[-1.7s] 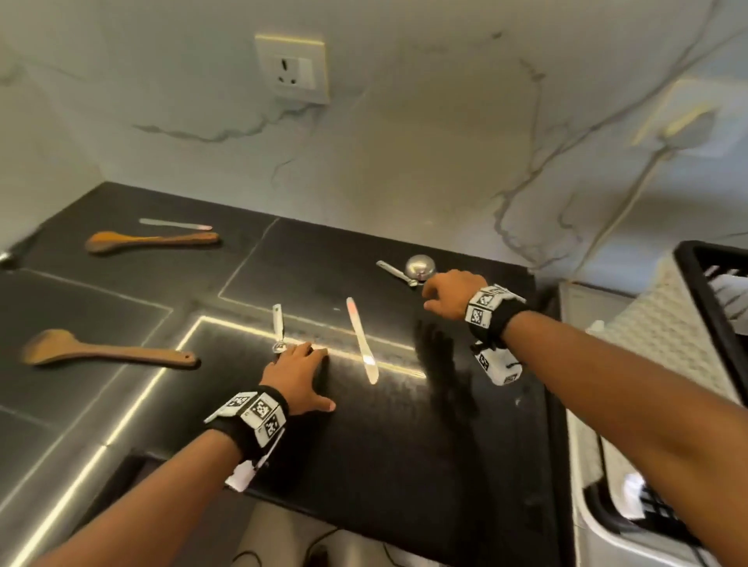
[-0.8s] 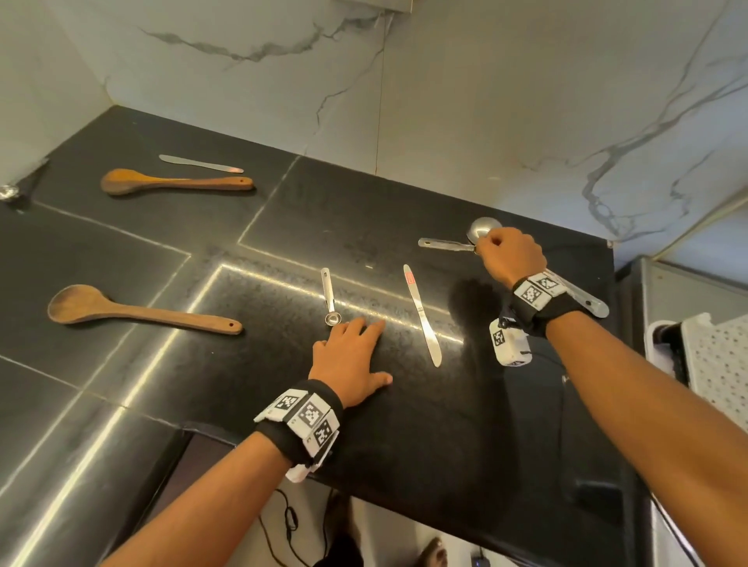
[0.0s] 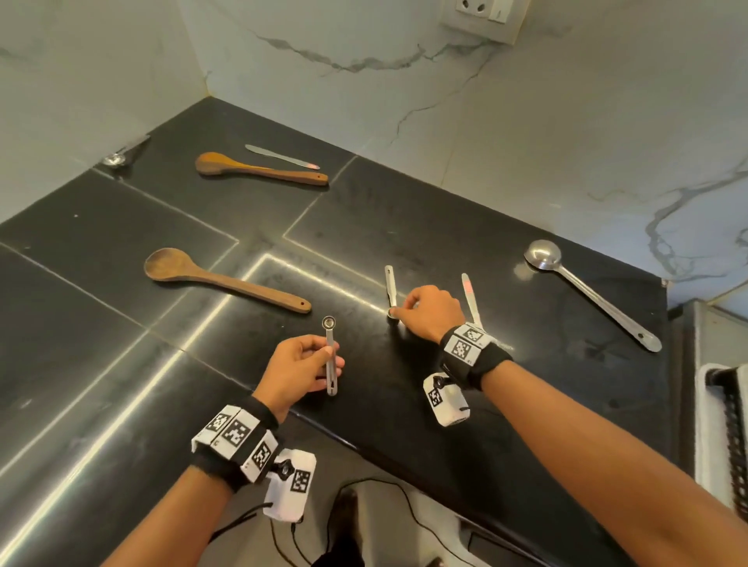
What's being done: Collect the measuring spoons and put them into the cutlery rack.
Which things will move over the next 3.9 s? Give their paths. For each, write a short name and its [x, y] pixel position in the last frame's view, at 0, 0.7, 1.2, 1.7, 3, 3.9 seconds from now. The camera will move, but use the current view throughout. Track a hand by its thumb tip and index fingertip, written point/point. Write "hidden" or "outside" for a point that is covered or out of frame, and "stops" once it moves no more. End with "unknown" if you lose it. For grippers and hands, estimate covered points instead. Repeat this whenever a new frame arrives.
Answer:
small steel measuring spoon: [331, 355] [358, 336] [366, 325] [347, 238] [292, 234] [367, 285]
small steel measuring spoon: [390, 290] [388, 317] [382, 312] [350, 241] [295, 238] [373, 293]
larger steel measuring spoon: [125, 152] [125, 152] [125, 152] [125, 152] [142, 134] [376, 285]
left hand: [328, 349]/[338, 348] [356, 341]/[363, 329] [359, 336]/[361, 324] [268, 229]/[268, 229] [118, 121]/[114, 123] [389, 253]/[393, 242]
right hand: [392, 310]/[403, 317] [380, 321]/[372, 318] [377, 314]/[364, 311] [378, 238]/[368, 231] [320, 224]/[310, 218] [397, 250]/[394, 245]

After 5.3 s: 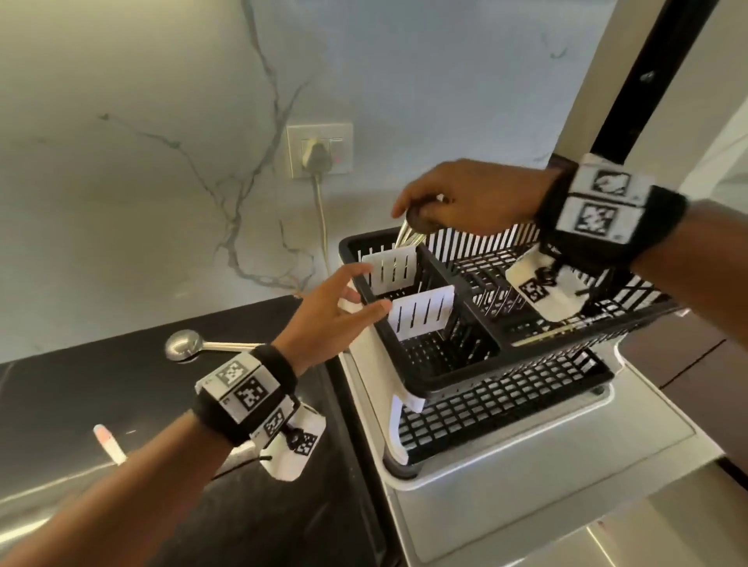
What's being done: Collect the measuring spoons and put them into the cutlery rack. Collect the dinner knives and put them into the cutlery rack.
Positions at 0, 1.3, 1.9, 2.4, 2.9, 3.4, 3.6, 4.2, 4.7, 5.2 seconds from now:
pink-tipped dinner knife: [111, 445] [111, 445] [111, 445] [131, 468] [101, 501] [38, 464] outside outside stops
left hand: [387, 303]/[375, 269] [346, 357]/[340, 326] outside/[38, 522] outside/[38, 531] outside/[20, 519] outside outside outside outside outside
right hand: [419, 212]/[391, 215] [344, 267]/[331, 265] [129, 467]/[141, 450] [134, 505]/[153, 490] [114, 509]/[125, 504] outside outside outside outside outside

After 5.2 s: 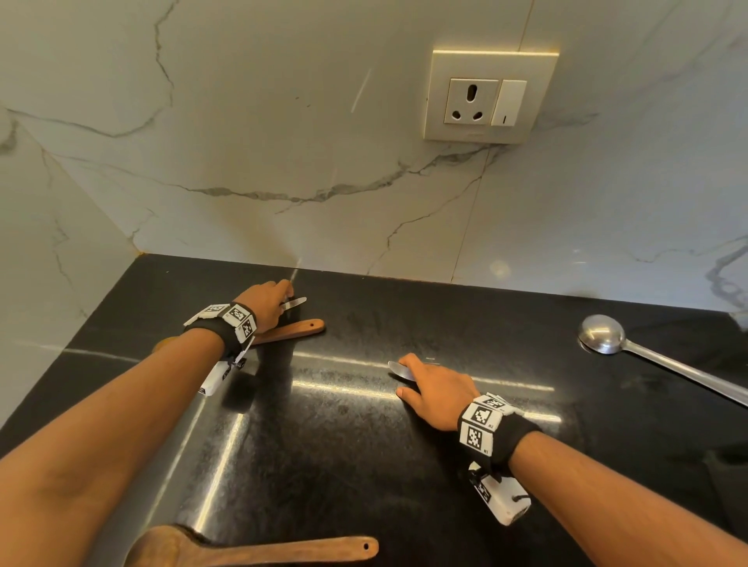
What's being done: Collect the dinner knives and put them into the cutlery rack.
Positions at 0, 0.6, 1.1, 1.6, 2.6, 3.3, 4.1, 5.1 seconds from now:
pink-tipped dinner knife: [402, 372] [403, 372] [403, 369] [491, 399] hidden hidden hidden hidden
pink-tipped dinner knife: [290, 305] [294, 300] [300, 299] [488, 373] hidden hidden hidden hidden
left hand: [280, 310]/[288, 296] [279, 310]/[288, 301] [290, 282]/[275, 261] [456, 397]/[441, 403] outside outside outside outside/[619, 528]
right hand: [396, 387]/[398, 367] [396, 386]/[399, 367] [415, 370]/[410, 382] [512, 363]/[495, 357] outside outside outside outside

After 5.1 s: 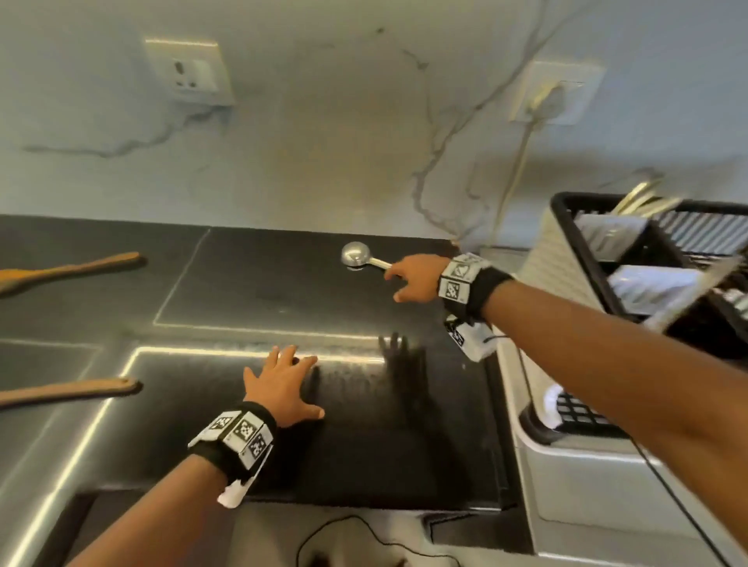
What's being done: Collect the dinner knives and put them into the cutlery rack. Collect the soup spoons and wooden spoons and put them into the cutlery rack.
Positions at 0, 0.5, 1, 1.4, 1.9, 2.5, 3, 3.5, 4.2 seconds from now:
long steel soup ladle: [380, 263] [392, 270] [383, 302] [346, 322] [67, 432] outside [77, 428] [42, 407] outside
brown wooden spoon: [58, 392] [58, 392] [58, 392] [58, 392] [58, 392] [14, 392] [34, 413] [35, 395] outside
orange wooden spoon: [64, 270] [64, 270] [64, 270] [64, 270] [64, 270] [64, 270] [64, 270] [64, 270] [96, 299]
left hand: [323, 412]/[312, 355] [312, 420]/[295, 360] [313, 419]/[295, 361] [295, 371]/[278, 354] [62, 404]/[81, 395] outside [54, 399]/[69, 398] [24, 385]/[33, 384] outside
right hand: [396, 299]/[390, 276] [392, 298]/[402, 279] [388, 323]/[391, 307] [343, 333]/[338, 332] [109, 407]/[101, 405] [65, 397]/[69, 388] [102, 414]/[90, 404] [120, 330]/[114, 326] [143, 306]/[137, 303]

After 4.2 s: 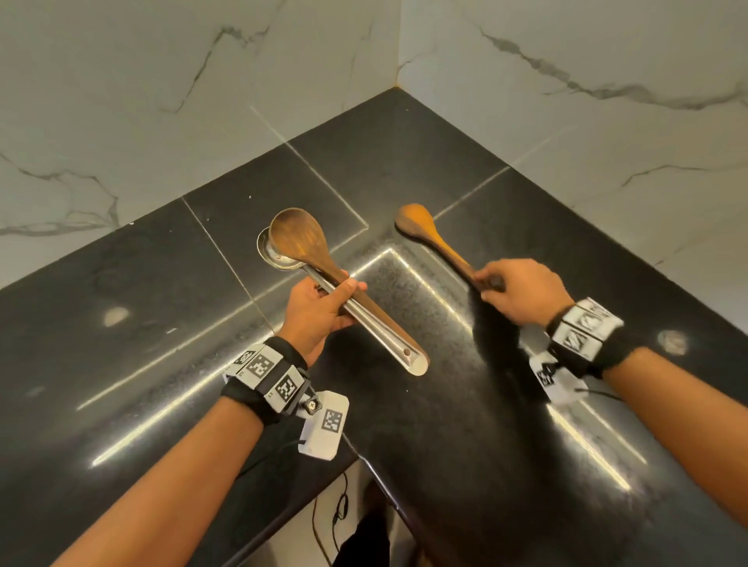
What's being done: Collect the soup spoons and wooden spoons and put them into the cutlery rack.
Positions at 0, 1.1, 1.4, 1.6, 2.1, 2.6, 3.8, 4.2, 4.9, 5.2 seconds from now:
long steel soup ladle: [346, 305] [406, 312] [462, 345] [525, 396] hidden hidden hidden hidden hidden hidden
brown wooden spoon: [345, 286] [405, 298] [466, 332] [542, 380] hidden hidden hidden hidden hidden hidden
orange wooden spoon: [448, 253] [416, 287] [478, 319] [554, 355] hidden hidden hidden hidden hidden hidden
left hand: [352, 283]/[350, 277] [434, 302]/[441, 302] [501, 354]/[500, 343] [568, 410]/[567, 392] unknown
right hand: [483, 294]/[477, 282] [436, 351]/[451, 315] [489, 405]/[506, 364] [550, 476]/[573, 425] unknown

